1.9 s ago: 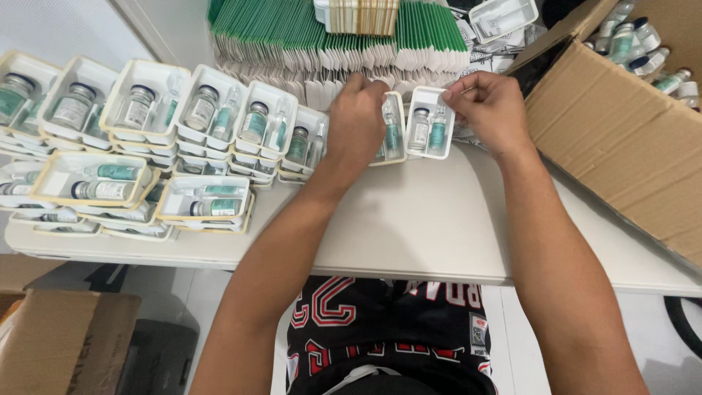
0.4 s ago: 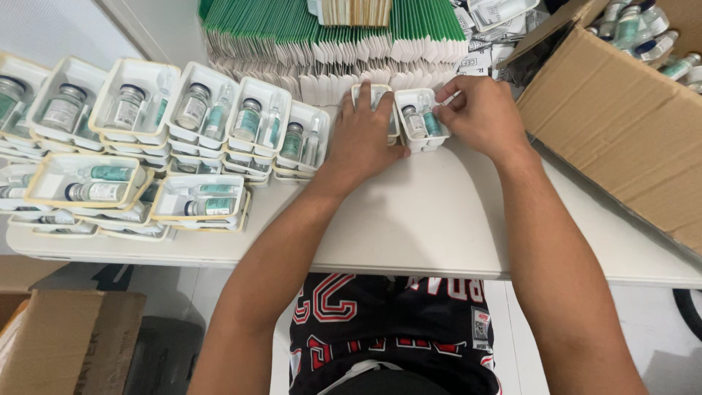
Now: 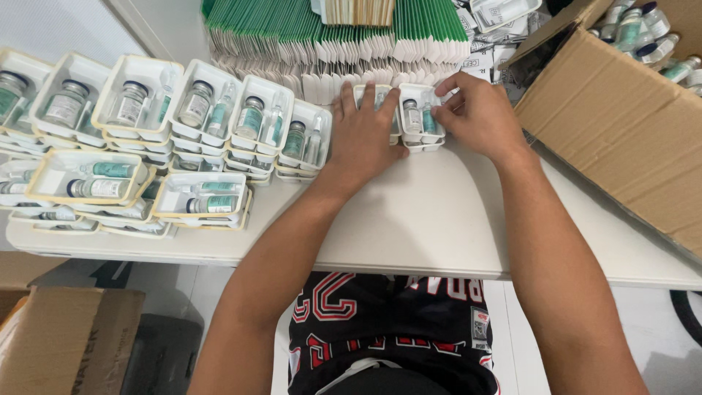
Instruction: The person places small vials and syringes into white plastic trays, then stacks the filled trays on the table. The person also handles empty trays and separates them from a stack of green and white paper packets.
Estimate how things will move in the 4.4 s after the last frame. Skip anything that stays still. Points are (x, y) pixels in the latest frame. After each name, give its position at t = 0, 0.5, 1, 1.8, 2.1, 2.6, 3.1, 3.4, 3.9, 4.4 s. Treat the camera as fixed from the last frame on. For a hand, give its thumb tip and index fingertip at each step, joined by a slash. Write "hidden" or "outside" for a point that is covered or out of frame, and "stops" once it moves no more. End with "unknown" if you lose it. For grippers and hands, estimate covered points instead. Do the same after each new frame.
white tray with vial and ampoule: (421, 111) (422, 114) (410, 121) (400, 120) (401, 119) (405, 126) (418, 159) (404, 150) (421, 134) (431, 119)
white tray with vial and ampoule: (423, 140) (423, 140) (411, 152) (399, 151) (400, 150) (401, 157) (399, 170) (398, 176) (414, 165) hidden
cream tray with vial and ampoule: (375, 110) (368, 115) (361, 117) (353, 112) (352, 112) (349, 108) stops
left hand: (403, 155)/(394, 87) (382, 146)/(374, 104) (378, 145)/(378, 106) (371, 143)/(369, 92) (368, 142)/(366, 92) (376, 150)/(387, 91) (449, 213)/(444, 108) (395, 117)/(371, 100) (411, 107)/(402, 103) (444, 158)/(412, 91)
right hand: (437, 111)/(442, 95) (439, 118)/(441, 96) (427, 127)/(420, 92) (411, 158)/(402, 118) (412, 161)/(405, 117) (412, 169)/(403, 124) (428, 163)/(416, 136) (414, 149)/(424, 117) (432, 117)/(425, 116) (440, 108)/(434, 105)

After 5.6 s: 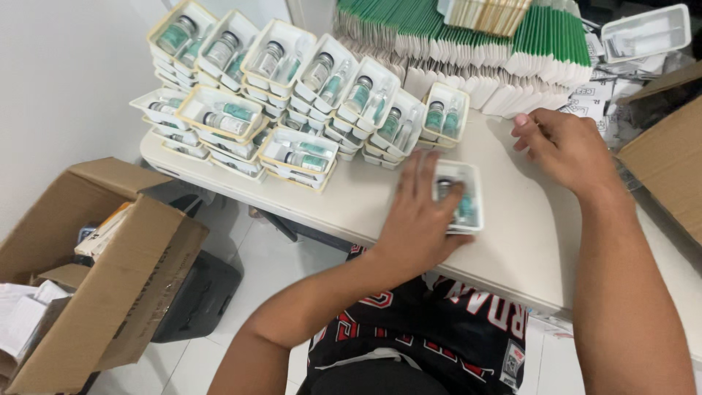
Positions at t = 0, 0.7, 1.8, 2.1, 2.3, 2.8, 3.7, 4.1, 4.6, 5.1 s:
white tray with vial and ampoule: (455, 196) (403, 199) (364, 177) stops
white tray with vial and ampoule: (458, 227) (410, 227) (371, 203) (361, 196) stops
cream tray with vial and ampoule: (444, 113) (444, 113) (444, 113) (444, 113) (464, 126) (471, 117) (288, 140) (299, 139) stops
yellow-rimmed tray with vial and ampoule: (438, 140) (438, 140) (438, 140) (438, 140) (438, 140) (445, 139) (458, 137) (469, 138) (473, 139) (424, 159)
left hand: (464, 240)/(457, 187) (401, 254)/(407, 218) (424, 229)/(415, 184) (449, 235)/(451, 206) (461, 219)/(469, 189) (478, 181)/(499, 132) (322, 162)/(317, 147) (389, 223)/(377, 198) (392, 216)/(390, 194) (385, 222)/(337, 174)
right hand: (517, 119)/(521, 138) (513, 125)/(521, 141) (481, 144)/(487, 117) (448, 158)/(451, 139) (472, 163)/(481, 147) (499, 150)/(508, 141) (439, 174)/(468, 153) (447, 173)/(476, 158) (470, 159)/(489, 156) (438, 203)/(452, 185)

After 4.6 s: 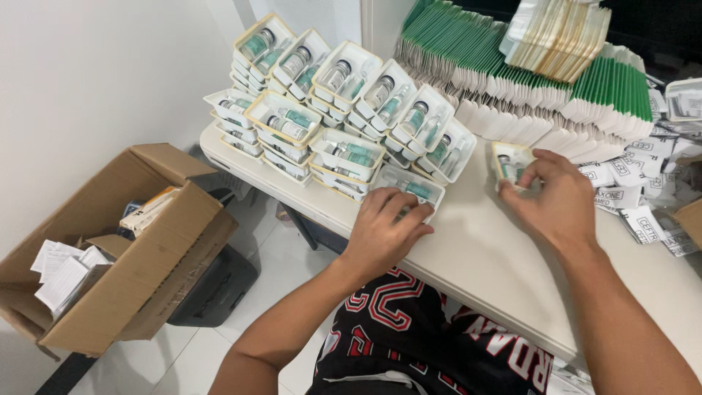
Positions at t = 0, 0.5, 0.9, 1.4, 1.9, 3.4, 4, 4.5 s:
yellow-rimmed tray with vial and ampoule: (513, 168) (464, 181) (420, 196) (414, 192) (413, 187) (402, 180) stops
empty white plastic tray: (687, 102) (687, 102) (687, 102) (687, 102) (687, 102) (687, 102) (687, 102) (701, 76)
left hand: (428, 231)/(429, 209) (422, 235)/(384, 184) (421, 230)/(398, 193) (406, 218)/(379, 185) (382, 205)/(343, 169) (663, 127)/(678, 71) (601, 133)/(619, 109) (598, 117)/(606, 90)
right hand: (508, 187)/(527, 185) (474, 224)/(490, 207) (436, 230)/(439, 220) (438, 222)/(435, 209) (432, 224)/(420, 194) (585, 147)/(596, 131) (606, 138)/(627, 113) (685, 68)/outside

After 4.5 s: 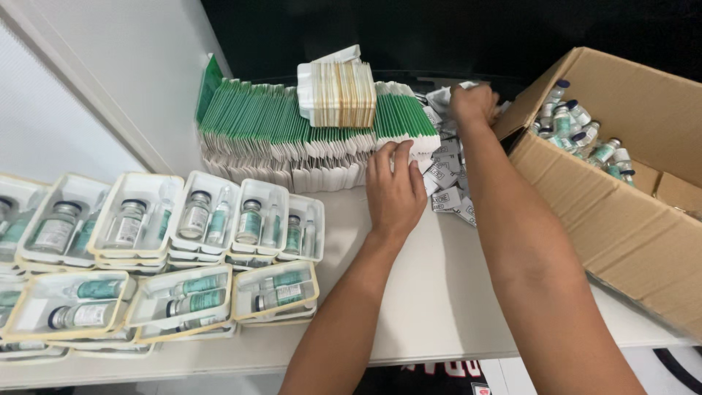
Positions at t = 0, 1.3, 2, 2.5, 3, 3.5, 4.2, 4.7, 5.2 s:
empty white plastic tray: (465, 92) (407, 171) (403, 164) (394, 225) (409, 254) stops
empty yellow-rimmed plastic tray: hidden hidden (425, 29) (517, 171) (521, 191) (472, 188) (460, 212) (432, 192) (457, 191)
empty yellow-rimmed plastic tray: (339, 55) (339, 56) (381, 15) (436, 149) (437, 171) (421, 183) (413, 182) (400, 188) (396, 186)
left hand: (413, 162)/(408, 140) (430, 176)/(381, 143) (425, 173)/(373, 137) (430, 247)/(371, 194) (442, 174)/(416, 144) (444, 201)/(413, 151) (436, 204)/(414, 166) (428, 194)/(403, 169) (395, 174)/(400, 168)
right hand: (453, 89)/(469, 90) (355, 39)/(365, 63) (425, 22)/(422, 20) (481, 150)/(483, 141) (484, 162)/(482, 161) (459, 180)/(454, 173) (446, 194)/(448, 186) (439, 189)/(433, 179) (469, 178)/(465, 164)

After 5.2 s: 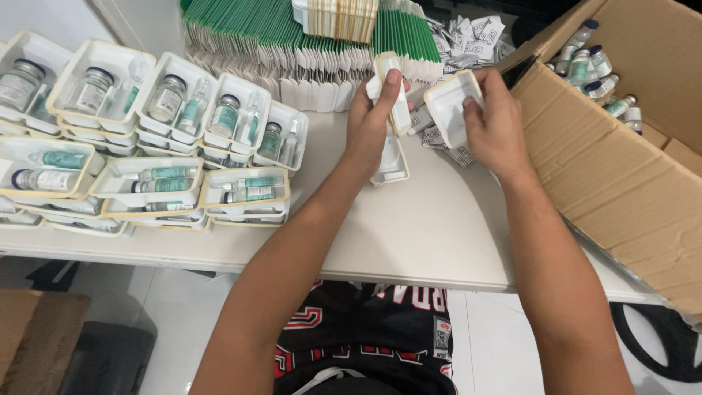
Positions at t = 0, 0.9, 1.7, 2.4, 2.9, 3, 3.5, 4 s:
empty yellow-rimmed plastic tray: (454, 108) (436, 169) stops
empty yellow-rimmed plastic tray: (392, 93) (418, 100) (427, 109) (426, 115) (424, 109) (419, 98) (405, 107) (412, 118)
empty yellow-rimmed plastic tray: hidden hidden (438, 110) (437, 118) (439, 115) (439, 113) (477, 97) (463, 103)
left hand: (393, 76)/(400, 78) (429, 111)/(421, 84) (427, 105)/(429, 92) (417, 95)/(440, 94) (410, 86)/(433, 96) (399, 81)/(428, 92) (365, 74)/(425, 76) (416, 92)/(431, 88)
right hand: (470, 97)/(469, 81) (438, 114)/(441, 83) (424, 130)/(451, 88) (446, 102)/(453, 102) (451, 102)/(461, 97) (457, 101)/(470, 93) (487, 76)/(500, 69) (475, 90)/(497, 69)

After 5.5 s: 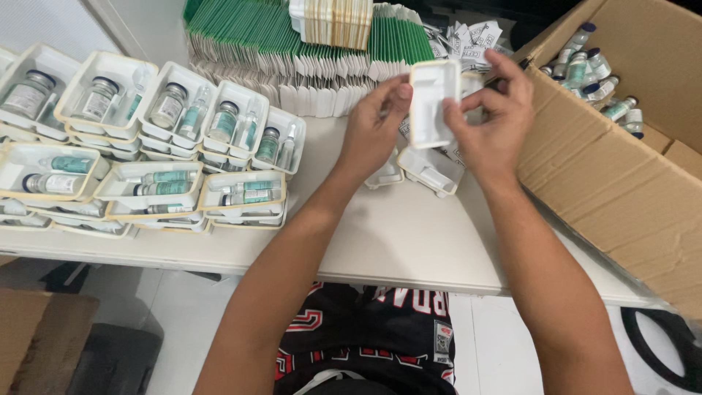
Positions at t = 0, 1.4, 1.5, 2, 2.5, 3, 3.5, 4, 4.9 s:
empty white plastic tray: (385, 171) (385, 171) (385, 171) (385, 171) (385, 171) (385, 171) (414, 147) (410, 143) hidden
empty yellow-rimmed plastic tray: (431, 171) (413, 110) (427, 118) (365, 125) (370, 144) (366, 138) (372, 139) (371, 135) (365, 141)
empty yellow-rimmed plastic tray: (433, 104) (457, 90) (454, 92) (457, 91) (454, 93) (452, 96) (454, 96) (450, 96) (403, 207)
empty yellow-rimmed plastic tray: (469, 97) (489, 65) (487, 65) (494, 62) (492, 64) (490, 67) (491, 66) (488, 66) (360, 203)
left hand: (406, 93)/(411, 86) (400, 127)/(397, 98) (414, 131)/(411, 95) (372, 134)/(375, 94) (360, 122)/(367, 103) (376, 144)/(377, 142) (402, 148)/(384, 138) (396, 141)/(384, 135) (368, 117)/(364, 114)
right hand: (447, 105)/(460, 109) (468, 83)/(480, 90) (465, 84)/(477, 91) (469, 82)/(481, 90) (468, 84)/(480, 93) (466, 87)/(478, 95) (467, 87)/(478, 94) (464, 88)/(475, 94) (384, 176)/(389, 156)

